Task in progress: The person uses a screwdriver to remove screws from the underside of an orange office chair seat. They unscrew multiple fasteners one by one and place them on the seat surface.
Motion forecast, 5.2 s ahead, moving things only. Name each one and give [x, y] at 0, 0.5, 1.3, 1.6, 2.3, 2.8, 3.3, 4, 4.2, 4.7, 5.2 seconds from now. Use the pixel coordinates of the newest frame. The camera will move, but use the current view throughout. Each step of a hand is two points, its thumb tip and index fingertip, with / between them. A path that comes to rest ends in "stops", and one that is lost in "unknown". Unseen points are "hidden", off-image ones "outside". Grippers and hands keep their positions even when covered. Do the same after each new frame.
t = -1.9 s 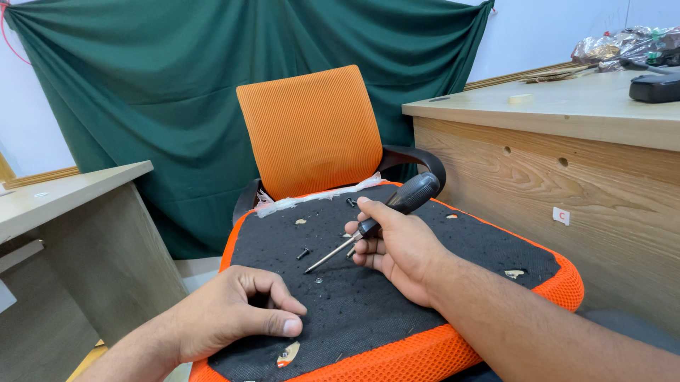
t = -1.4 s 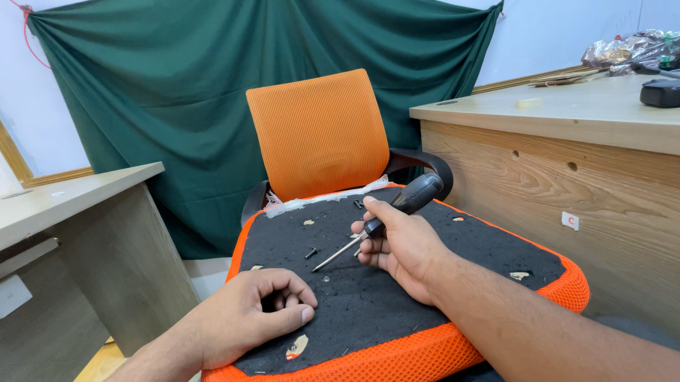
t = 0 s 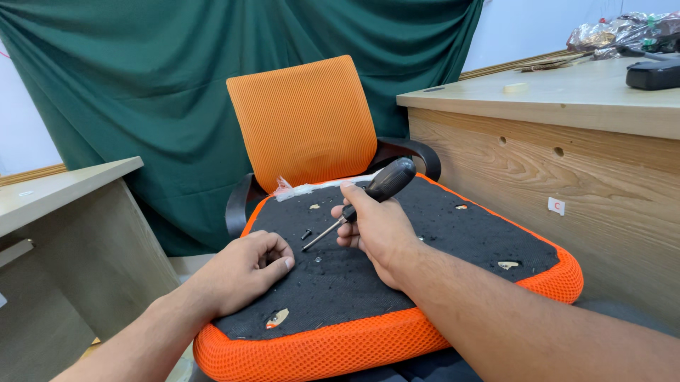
black-handled flathead screwdriver: [358, 206] [361, 203] [354, 191] [338, 198] [296, 194] [291, 194] [271, 195] [276, 193] stops
left hand: [291, 264]/[287, 264] [292, 281]/[290, 285] [284, 294]/[282, 298] [286, 287]/[280, 299] [287, 287]/[277, 289] [287, 285]/[283, 283] [286, 284]/[280, 290] [283, 290]/[280, 293] [282, 291]/[278, 295] [280, 290]/[282, 294] [287, 295]/[277, 297]
right hand: [347, 184]/[343, 202] [348, 182]/[348, 199] [336, 192]/[331, 198] [332, 173]/[332, 194] [284, 171]/[290, 180] [277, 175]/[282, 178] [265, 202]/[259, 204] [274, 216]/[263, 222] [272, 219]/[263, 225] stops

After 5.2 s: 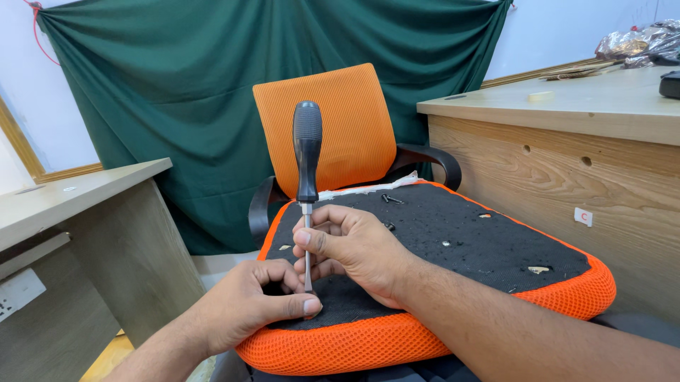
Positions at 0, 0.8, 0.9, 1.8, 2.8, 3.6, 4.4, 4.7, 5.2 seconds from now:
black-handled flathead screwdriver: [307, 197] [323, 190] [328, 188] [336, 187] [338, 187] [312, 192] [295, 195] stops
left hand: [314, 304]/[303, 305] [310, 302]/[312, 300] [308, 311]/[315, 303] [310, 301]/[313, 299] [317, 306]/[305, 308] [313, 303]/[308, 307] [305, 289]/[306, 301] stops
right hand: [301, 231]/[296, 232] [313, 215]/[313, 221] [315, 214]/[315, 219] [322, 210]/[320, 215] [324, 209]/[322, 214] [303, 225]/[296, 224] [292, 234]/[289, 236] [289, 238]/[294, 240] [293, 226]/[283, 238]

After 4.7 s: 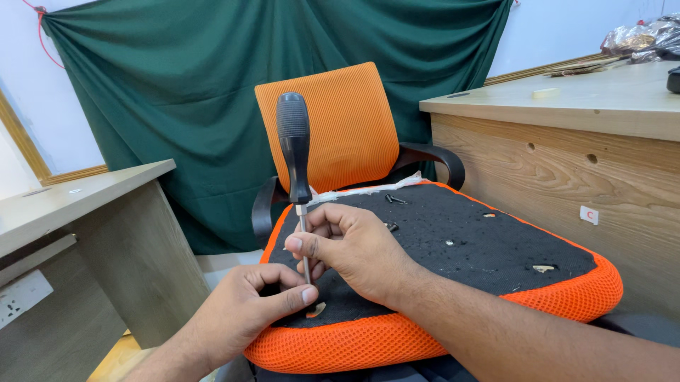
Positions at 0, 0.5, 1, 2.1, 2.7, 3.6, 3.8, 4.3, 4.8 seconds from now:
left hand: [312, 291]/[310, 305] [307, 290]/[314, 300] [310, 290]/[311, 301] [328, 304]/[324, 309] [323, 303]/[318, 304] [327, 299]/[309, 307] [324, 279]/[325, 295] [329, 302]/[320, 281] [327, 305]/[313, 282]
right hand: [292, 238]/[297, 240] [296, 226]/[286, 238] [296, 236]/[295, 252] [286, 192]/[275, 204] [280, 192]/[268, 197] [284, 185]/[273, 193] [283, 185]/[277, 190] [276, 195]/[277, 190] [287, 191]/[278, 190]

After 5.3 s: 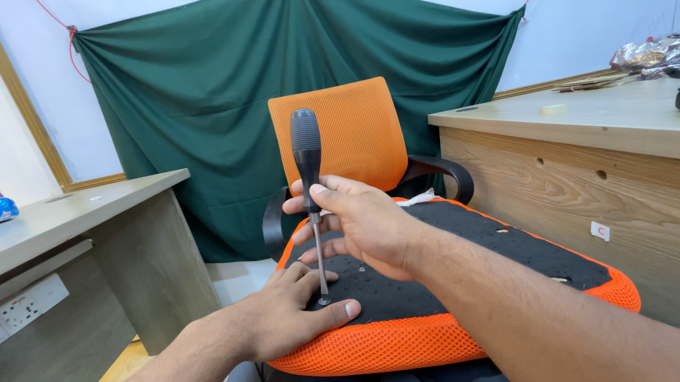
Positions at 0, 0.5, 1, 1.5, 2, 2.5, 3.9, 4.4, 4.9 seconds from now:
black-handled flathead screwdriver: [312, 204] [322, 200] [329, 200] [312, 200] [310, 201] [317, 202] [317, 200] [319, 201] [324, 200]
right hand: [313, 183]/[293, 192] [321, 178]/[300, 181] [319, 184]/[304, 180] [304, 195]/[296, 194] [310, 185]/[301, 197] [312, 183]/[302, 189] [302, 191]/[299, 190] [304, 195]/[314, 189] [303, 194]/[312, 193]

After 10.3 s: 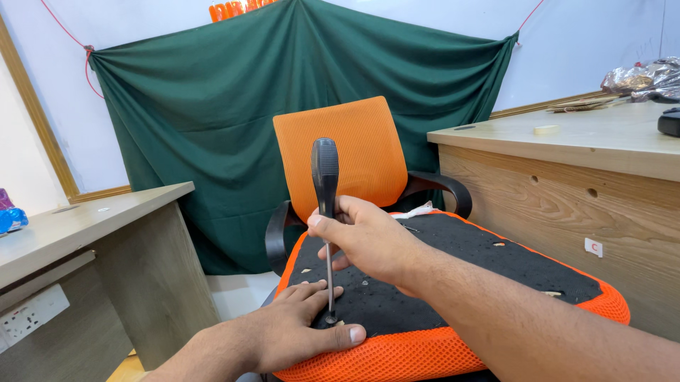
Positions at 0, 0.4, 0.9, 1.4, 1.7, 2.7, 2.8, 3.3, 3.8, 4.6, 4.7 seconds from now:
black-handled flathead screwdriver: [327, 226] [332, 225] [330, 225] [329, 221] [332, 220] [312, 224] [307, 224] [301, 228] [311, 228] stops
left hand: [357, 327]/[330, 298] [359, 324]/[329, 300] [355, 318]/[331, 302] [348, 315]/[327, 308] [361, 314]/[329, 307] [327, 312]/[319, 305] [324, 314]/[316, 314] [354, 313]/[324, 293] [351, 314]/[323, 297] stops
right hand: [312, 217]/[313, 227] [316, 216]/[320, 223] [319, 222]/[323, 218] [315, 218]/[326, 211] [317, 221]/[321, 219] [309, 219]/[300, 220] [301, 224]/[296, 227] [294, 227]/[292, 230] [300, 224]/[304, 221] [302, 226]/[311, 217] [302, 225]/[307, 222]

